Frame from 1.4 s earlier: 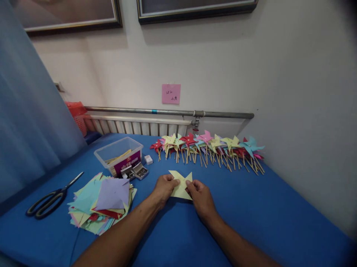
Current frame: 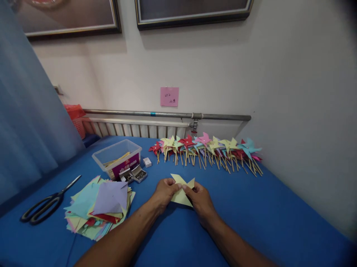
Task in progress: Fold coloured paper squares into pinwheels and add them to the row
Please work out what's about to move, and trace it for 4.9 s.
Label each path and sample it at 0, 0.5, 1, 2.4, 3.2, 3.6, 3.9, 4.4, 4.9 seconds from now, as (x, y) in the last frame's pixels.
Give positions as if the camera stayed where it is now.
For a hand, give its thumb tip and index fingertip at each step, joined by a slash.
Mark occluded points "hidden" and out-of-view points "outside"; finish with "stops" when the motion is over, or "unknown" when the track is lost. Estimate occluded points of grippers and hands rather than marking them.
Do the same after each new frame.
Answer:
pale yellow paper pinwheel: (182, 188) (183, 188) (183, 190) (182, 192) (175, 184) stops
left hand: (184, 184)/(178, 187) (184, 185)/(178, 188) (185, 187)/(181, 189) (186, 190)/(185, 190) (176, 179)/(177, 180) stops
right hand: (183, 183)/(182, 185) (184, 183)/(184, 184) (182, 184)/(183, 186) (181, 187)/(181, 189) (184, 198)/(177, 186) (182, 196)/(178, 191) (182, 194)/(179, 190) (183, 194)/(178, 191) (180, 193)/(178, 192)

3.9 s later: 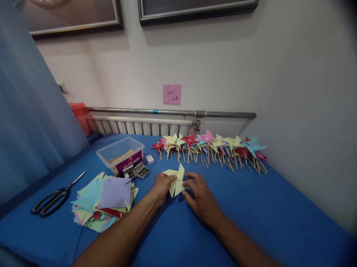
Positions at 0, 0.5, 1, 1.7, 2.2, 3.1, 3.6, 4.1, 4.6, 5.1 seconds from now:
pale yellow paper pinwheel: (177, 181) (178, 181) (178, 179) (182, 182) (184, 181) (184, 182) (183, 180) (184, 182) stops
right hand: (185, 190)/(182, 187) (186, 190)/(181, 187) (183, 189)/(181, 188) (184, 185)/(185, 190) (188, 182)/(189, 188) (186, 184)/(188, 191) (187, 183)/(186, 189) (187, 184)/(187, 190) (187, 185)/(188, 191) (190, 176)/(188, 178)

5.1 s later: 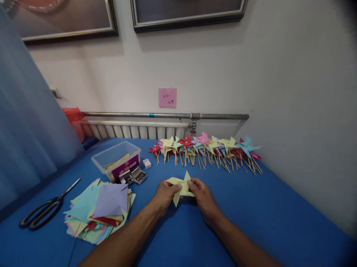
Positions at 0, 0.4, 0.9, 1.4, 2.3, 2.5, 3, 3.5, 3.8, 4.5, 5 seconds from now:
left hand: (185, 185)/(185, 186) (183, 185)/(183, 184) (182, 183)/(182, 184) (187, 189)/(187, 189) (187, 189)/(186, 191) (187, 189)/(186, 190) (178, 179)/(176, 184) (140, 175)/(140, 177) (141, 177)/(141, 178) stops
right hand: (187, 179)/(185, 182) (182, 188)/(182, 182) (185, 183)/(183, 181) (183, 188)/(180, 186) (182, 188)/(181, 187) (182, 187)/(180, 185) (184, 186)/(182, 185) stops

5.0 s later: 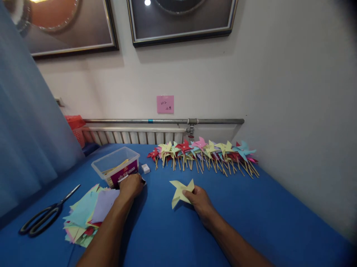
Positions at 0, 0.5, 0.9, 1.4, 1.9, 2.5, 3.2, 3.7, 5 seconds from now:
left hand: (141, 183)/(141, 184) (142, 180)/(143, 181) (162, 194)/(164, 195) (162, 193)/(165, 194) (164, 190)/(166, 193) (176, 189)/(178, 192) (178, 192)/(179, 195) stops

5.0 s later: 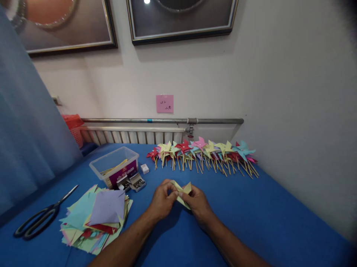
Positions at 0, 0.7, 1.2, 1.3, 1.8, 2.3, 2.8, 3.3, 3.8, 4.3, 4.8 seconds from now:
left hand: (177, 192)/(176, 196) (176, 192)/(176, 196) (173, 187)/(173, 189) (170, 183)/(169, 183) (181, 193)/(176, 193) (182, 196)/(182, 193) (181, 194)/(182, 194) (179, 195)/(181, 194) (181, 194)/(182, 193) (181, 195)/(181, 193) (180, 192)/(178, 194)

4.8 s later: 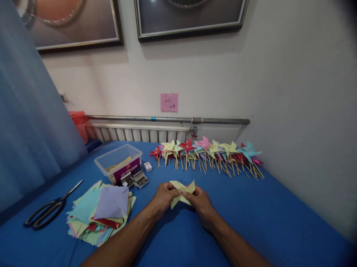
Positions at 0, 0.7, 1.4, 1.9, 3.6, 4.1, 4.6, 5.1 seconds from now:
thin wooden stick: hidden hidden hidden hidden hidden (169, 181) (168, 189) (166, 189)
left hand: (184, 191)/(182, 193) (184, 192)/(179, 193) (184, 192)/(178, 193) (183, 191)/(179, 193) (124, 149)/(123, 150) (170, 183)/(171, 185) (173, 181)/(174, 181) (169, 178)/(169, 180)

